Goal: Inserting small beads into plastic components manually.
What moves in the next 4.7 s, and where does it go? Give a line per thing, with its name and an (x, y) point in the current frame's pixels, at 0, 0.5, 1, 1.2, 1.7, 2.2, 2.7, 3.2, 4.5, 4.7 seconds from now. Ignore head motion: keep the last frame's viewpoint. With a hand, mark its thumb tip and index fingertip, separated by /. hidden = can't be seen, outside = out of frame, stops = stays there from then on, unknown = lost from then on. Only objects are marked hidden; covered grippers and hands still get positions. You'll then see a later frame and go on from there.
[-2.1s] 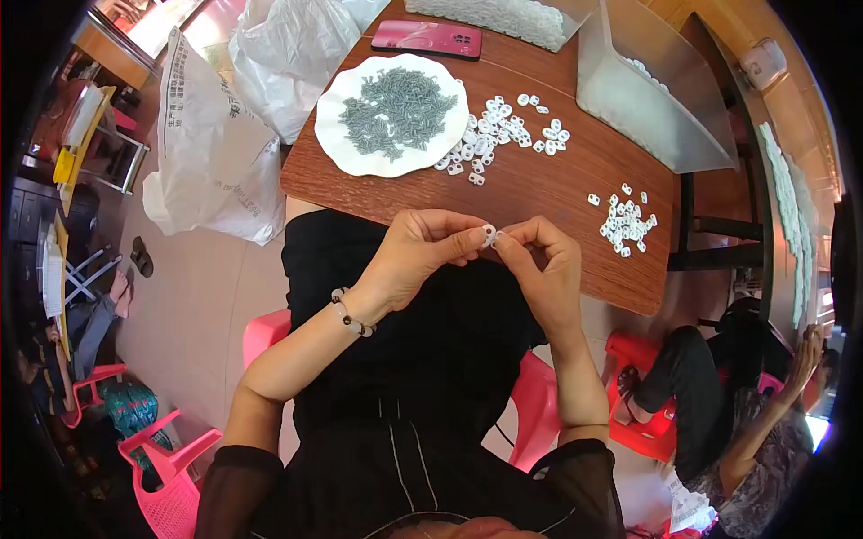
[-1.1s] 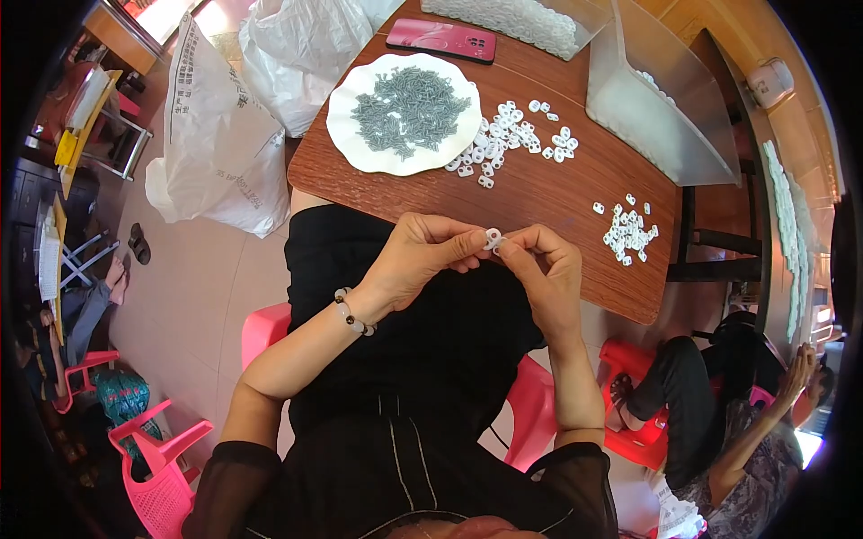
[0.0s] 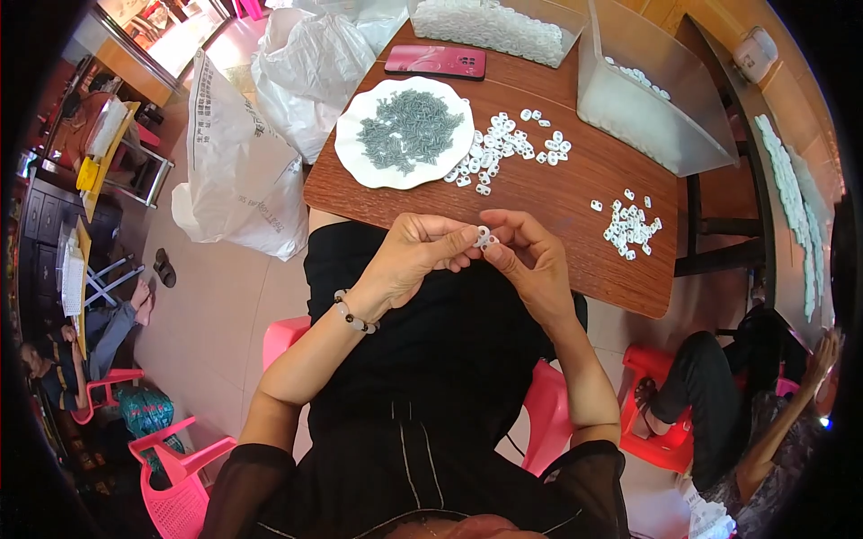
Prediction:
white two-hole plastic shell: (481, 236) (484, 238) (484, 241) (486, 247) (490, 254) (489, 262) (493, 261) (486, 234) stops
white plastic insert: (491, 243) (493, 245) (491, 250) (493, 253) (496, 261) (494, 267) hidden hidden hidden hidden
left hand: (471, 230)/(480, 238) (469, 230)/(480, 244) (473, 233)/(483, 245) (478, 241)/(485, 253) (479, 253)/(490, 253) (474, 260)/(486, 263) (476, 262)/(488, 266) (467, 222)/(481, 243) (469, 233)/(478, 250) (467, 232)/(476, 249)
right hand: (491, 244)/(489, 225) (494, 251)/(475, 224) (489, 256)/(477, 223) (486, 260)/(478, 219) (489, 273)/(473, 238) (486, 277)/(469, 246) (484, 274)/(473, 252) (492, 244)/(475, 214) (479, 250)/(470, 226) (479, 252)/(470, 220)

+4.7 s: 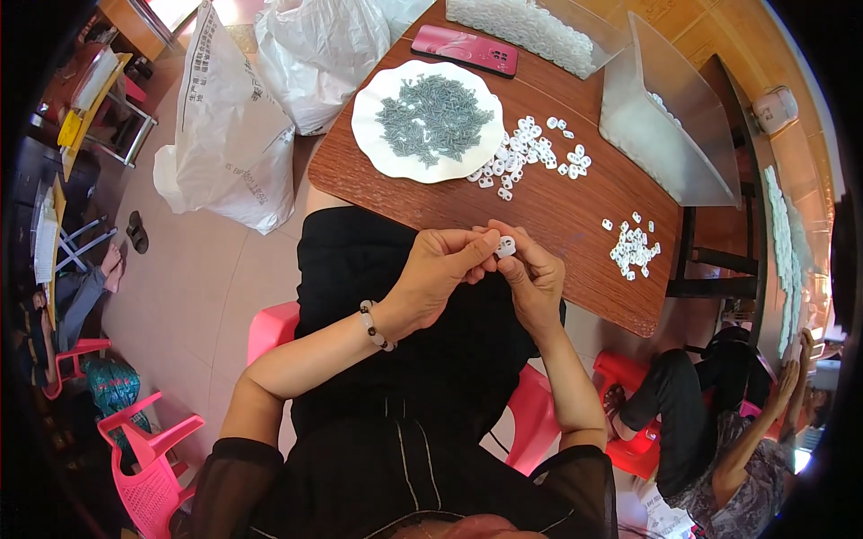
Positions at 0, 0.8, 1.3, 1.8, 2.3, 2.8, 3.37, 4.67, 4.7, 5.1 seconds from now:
white two-hole plastic shell: (504, 247) (503, 245) (504, 247) (575, 196) hidden hidden hidden hidden hidden hidden
white plastic insert: hidden hidden hidden hidden hidden hidden (544, 154) (502, 249) (501, 248) (496, 235)
right hand: (499, 260)/(491, 225) (502, 263)/(494, 223) (502, 262)/(494, 225) (567, 207)/(567, 186) (715, 134)/(727, 135) (578, 169)/(578, 161) (548, 162)/(548, 151) (505, 255)/(506, 232) (505, 254)/(507, 231) (497, 245)/(496, 235)

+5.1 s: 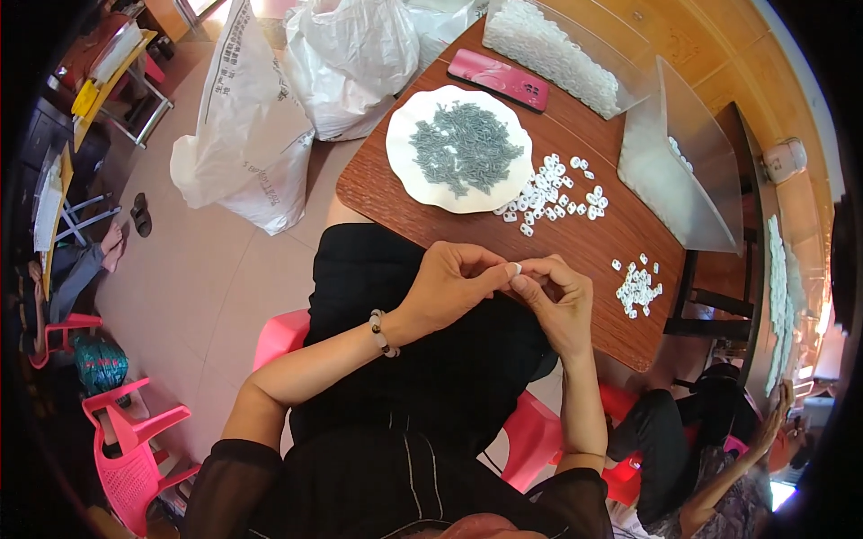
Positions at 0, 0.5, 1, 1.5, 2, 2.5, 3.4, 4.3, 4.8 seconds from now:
white plastic insert: (516, 269) (522, 274) (532, 274) (526, 275) (529, 273) (536, 269) (546, 270) (542, 271) (538, 275)
small metal spring: hidden hidden hidden hidden hidden (477, 142) (536, 260) (535, 268) (531, 271)
left hand: (512, 270)/(511, 275) (512, 276)/(514, 277) (469, 173)/(467, 158) (471, 175)/(463, 168) (470, 159)/(468, 159) (471, 138)/(475, 145) (529, 255)/(530, 264) (532, 264)/(532, 266) (531, 267)/(529, 268)
right hand: (516, 279)/(516, 270) (525, 284)/(523, 271) (536, 281)/(533, 277) (530, 280)/(526, 280) (533, 278)/(529, 279) (541, 272)/(535, 271) (552, 274)/(547, 280) (546, 275)/(543, 283) (543, 277)/(539, 285)

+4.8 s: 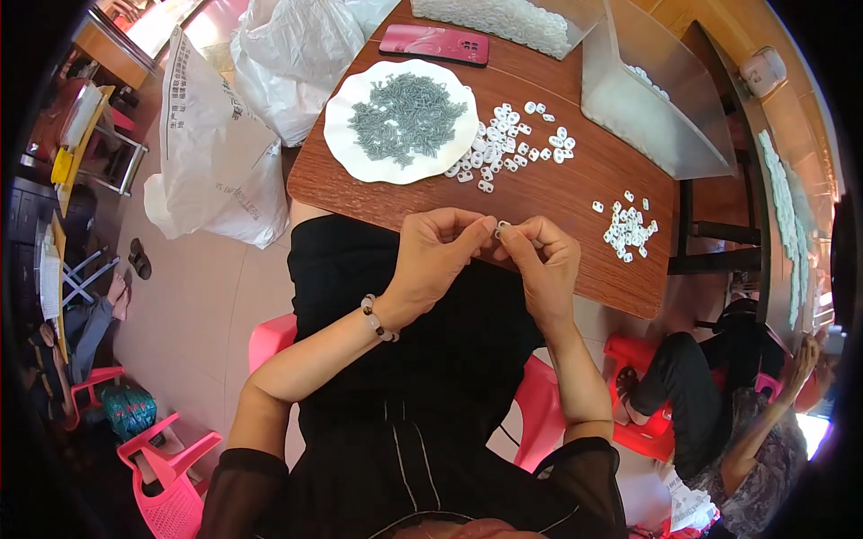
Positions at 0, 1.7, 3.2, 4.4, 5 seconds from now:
white plastic insert: (503, 230) (497, 232) (562, 208) (553, 207) (534, 219)
small metal spring: (495, 228) (490, 230) (553, 201) (545, 201) (524, 215)
white two-hole plastic shell: hidden hidden hidden (508, 167) (487, 208)
left hand: (492, 224)/(493, 226) (485, 223)/(490, 230) (504, 167)/(502, 148) (507, 177)/(500, 169) (481, 208)/(489, 193)
right hand: (508, 232)/(506, 241) (504, 233)/(500, 242) (570, 212)/(562, 218) (558, 212)/(552, 216) (541, 221)/(535, 228)

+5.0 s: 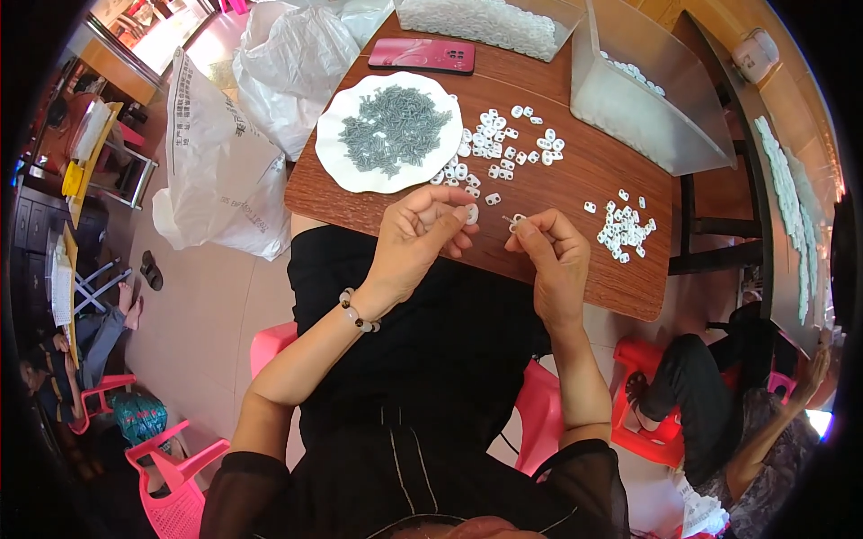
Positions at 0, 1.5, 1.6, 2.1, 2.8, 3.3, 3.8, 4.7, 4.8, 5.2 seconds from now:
white plastic insert: (518, 222) (491, 241) (491, 242) (485, 242) (482, 254) (483, 258) (494, 245) (498, 252) (496, 254) hidden
small metal spring: (507, 218) (480, 238) (480, 238) hidden hidden hidden hidden hidden hidden hidden
white two-hole plastic shell: (471, 213) (469, 234) (468, 235) (475, 241) (472, 250) (474, 253) (487, 240) (493, 249) stops
left hand: (464, 213)/(473, 198) (457, 227)/(468, 231) (457, 227)/(467, 232) (466, 238)/(474, 237) (461, 241)/(470, 255) (465, 244)/(471, 260) (467, 230)/(482, 248) (486, 241)/(488, 255) stops
right hand: (525, 224)/(520, 230) (495, 241)/(495, 247) (494, 242)/(494, 247) (488, 244)/(489, 248) (479, 264)/(464, 229) (480, 265)/(462, 232) (494, 252)/(476, 227) (491, 259)/(475, 225) stops

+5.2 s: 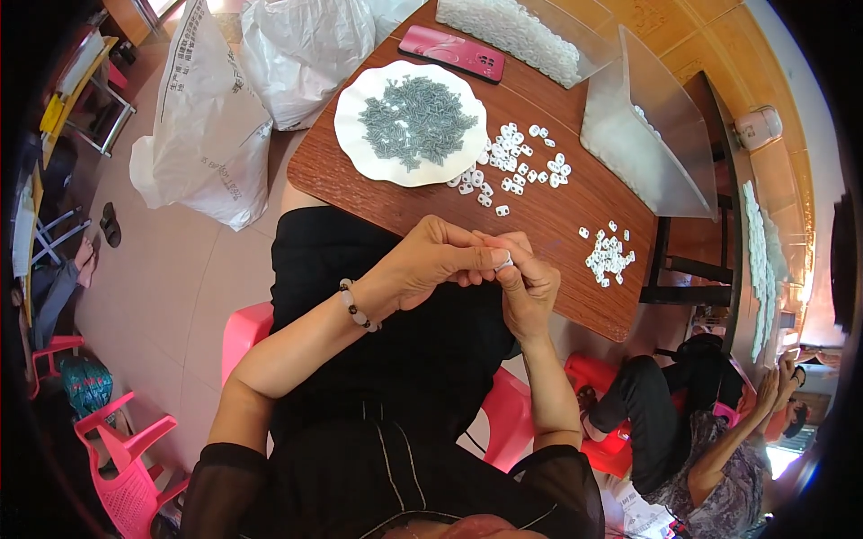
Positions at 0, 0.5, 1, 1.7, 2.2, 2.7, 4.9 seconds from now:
white two-hole plastic shell: (504, 261) (508, 253) (503, 244) (504, 248) (505, 246) (495, 240) (692, 151)
left hand: (500, 255)/(498, 266) (501, 249)/(500, 266) (496, 236)/(504, 251) (498, 239)/(504, 259) (499, 236)/(505, 255) (482, 225)/(490, 245) (482, 224)/(491, 235)
right hand: (503, 269)/(489, 239) (502, 261)/(490, 237) (523, 251)/(492, 218) (525, 246)/(490, 227) (534, 242)/(492, 222) (499, 254)/(483, 217) (690, 159)/(681, 144)

